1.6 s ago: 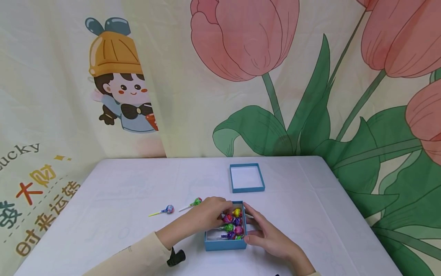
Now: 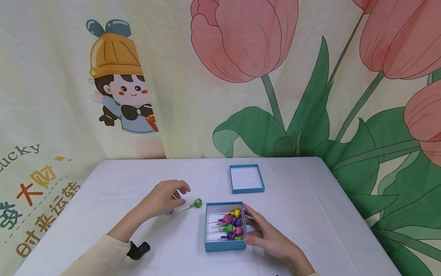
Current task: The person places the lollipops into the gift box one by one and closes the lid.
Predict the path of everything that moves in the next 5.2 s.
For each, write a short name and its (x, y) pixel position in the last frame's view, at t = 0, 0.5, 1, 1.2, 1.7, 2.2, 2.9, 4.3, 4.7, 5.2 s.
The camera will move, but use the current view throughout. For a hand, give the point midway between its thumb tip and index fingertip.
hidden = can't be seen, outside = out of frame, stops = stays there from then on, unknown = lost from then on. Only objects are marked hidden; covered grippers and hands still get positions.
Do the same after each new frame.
blue lollipop with yellow stick: (169, 212) (169, 212) (168, 210) (168, 212) (171, 209) (186, 207) (216, 213) (229, 225) stops
left hand: (177, 196) (163, 204) (159, 208) (159, 208) (161, 206) (175, 205) (205, 211) (218, 221) (217, 223) (218, 225)

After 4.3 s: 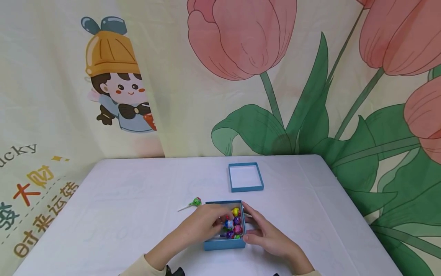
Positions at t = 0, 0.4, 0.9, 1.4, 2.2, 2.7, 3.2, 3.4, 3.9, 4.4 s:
left hand: (217, 220) (216, 222) (217, 224) (216, 225) (198, 197) (184, 195) (185, 198) (187, 199) (185, 199) (193, 198)

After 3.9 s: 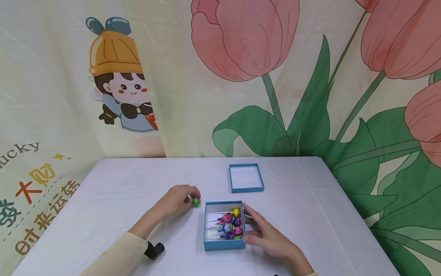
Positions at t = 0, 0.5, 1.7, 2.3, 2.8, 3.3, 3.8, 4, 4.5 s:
green lollipop with white stick: (196, 202) (203, 200) (229, 229) (227, 234) (227, 235) (227, 236) stops
left hand: (186, 199) (194, 198) (219, 226) (217, 233) (218, 234) (217, 234) (214, 233) (213, 228) (212, 199)

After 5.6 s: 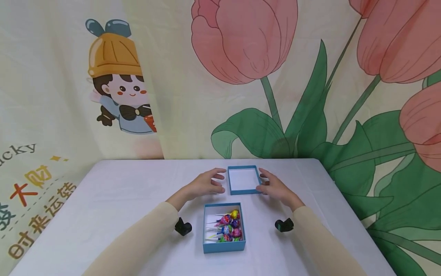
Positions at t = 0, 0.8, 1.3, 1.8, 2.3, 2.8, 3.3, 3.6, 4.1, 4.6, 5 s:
blue gift box lid: (244, 179) (241, 180) (234, 179) (226, 173) (223, 175) (224, 174) (224, 176) stops
left hand: (214, 179) (215, 179) (208, 179) (200, 173) (196, 175) (195, 171) (195, 169) (196, 170) (197, 172) (199, 176) (198, 178)
right hand: (246, 176) (243, 178) (238, 177) (232, 173) (230, 174) (231, 170) (231, 169) (230, 169) (230, 171) (231, 176) (230, 179)

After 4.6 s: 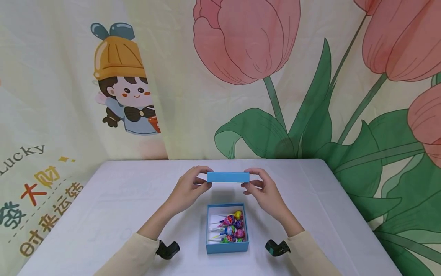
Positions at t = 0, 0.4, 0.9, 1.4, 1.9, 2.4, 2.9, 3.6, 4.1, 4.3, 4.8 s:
blue gift box lid: (228, 177) (228, 178) (229, 176) (228, 176) (226, 179) (225, 185) (224, 193) (227, 209) (227, 217) (227, 219) (227, 222)
left hand: (202, 177) (201, 179) (203, 180) (202, 178) (200, 179) (198, 184) (196, 193) (197, 208) (196, 214) (195, 217) (195, 219)
right hand: (234, 177) (233, 180) (235, 180) (234, 180) (234, 179) (232, 186) (232, 194) (234, 209) (235, 216) (235, 218) (235, 221)

